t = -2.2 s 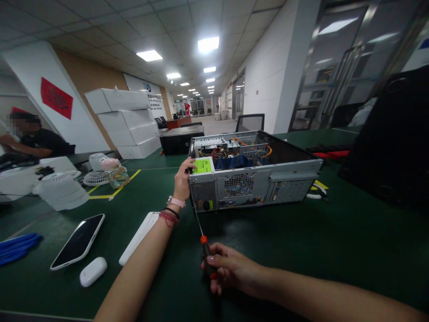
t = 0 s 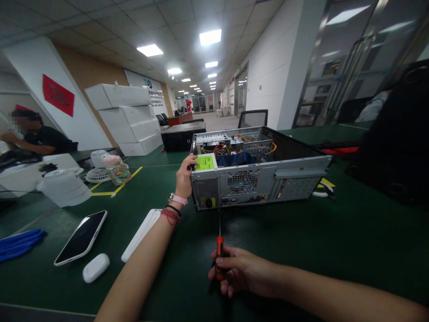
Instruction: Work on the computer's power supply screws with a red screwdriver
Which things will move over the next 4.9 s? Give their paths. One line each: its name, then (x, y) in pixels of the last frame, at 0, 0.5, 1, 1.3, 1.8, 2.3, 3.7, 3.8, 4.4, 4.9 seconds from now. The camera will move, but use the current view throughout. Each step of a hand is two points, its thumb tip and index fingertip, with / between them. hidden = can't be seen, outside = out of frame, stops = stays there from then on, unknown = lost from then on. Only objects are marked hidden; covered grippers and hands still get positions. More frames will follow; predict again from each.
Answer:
red and black screwdriver: (220, 248) (220, 248) (220, 246) (220, 246) (222, 247) (228, 247) stops
right hand: (216, 262)/(215, 257) (216, 262)/(215, 256) (215, 260)/(215, 255) (216, 259)/(216, 255) (216, 259)/(217, 255) (226, 259)/(224, 251) (228, 257)/(226, 254) (228, 257)/(226, 255) (234, 260)/(223, 253) (236, 265)/(220, 253)

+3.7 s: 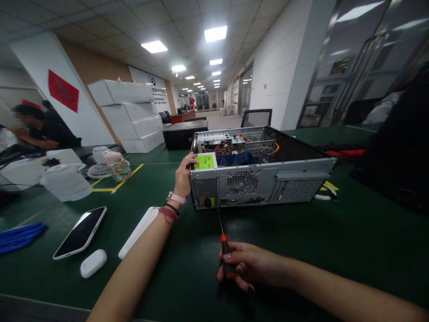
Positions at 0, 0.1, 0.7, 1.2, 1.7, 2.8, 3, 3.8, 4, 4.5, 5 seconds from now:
right hand: (225, 258)/(223, 255) (225, 258)/(223, 255) (231, 261)/(220, 253) (233, 266)/(217, 254) (227, 262)/(219, 254) (232, 264)/(216, 258) (230, 263)/(217, 258) (226, 259)/(222, 259) (225, 257)/(224, 256) (228, 259)/(220, 256) (228, 260)/(220, 255)

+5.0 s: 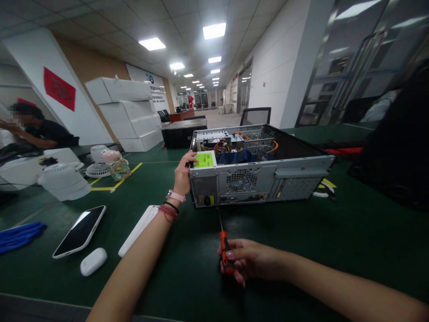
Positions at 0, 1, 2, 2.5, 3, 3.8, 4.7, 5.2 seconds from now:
right hand: (227, 256)/(219, 252) (232, 259)/(220, 252) (230, 259)/(218, 251) (228, 257)/(222, 252) (226, 252)/(223, 253) (234, 262)/(219, 252) (230, 256)/(218, 253) (234, 262)/(215, 255)

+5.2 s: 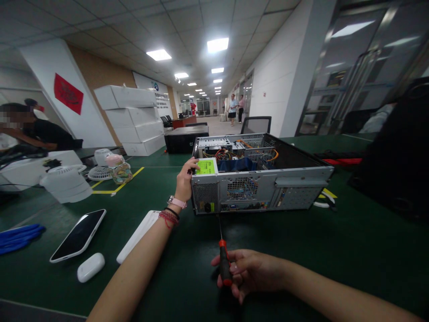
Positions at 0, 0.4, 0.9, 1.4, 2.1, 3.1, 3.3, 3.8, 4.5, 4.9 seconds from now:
right hand: (234, 272)/(215, 264) (230, 266)/(219, 265) (231, 270)/(219, 264) (239, 273)/(216, 261) (230, 270)/(218, 261) (231, 266)/(221, 262) (236, 269)/(217, 264) (229, 269)/(218, 261) (228, 268)/(222, 261) (227, 265)/(226, 261)

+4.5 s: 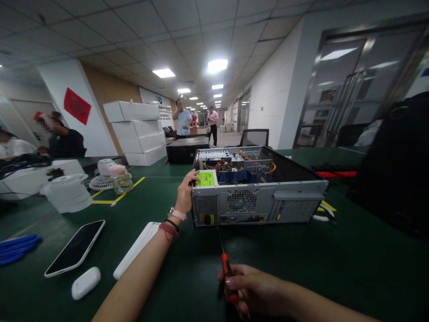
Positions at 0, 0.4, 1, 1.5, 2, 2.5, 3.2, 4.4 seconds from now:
right hand: (227, 285)/(221, 277) (227, 281)/(225, 277) (230, 282)/(224, 274) (230, 282)/(226, 275) (231, 284)/(225, 277) (230, 280)/(226, 276) (232, 285)/(220, 274) (230, 274)/(224, 277)

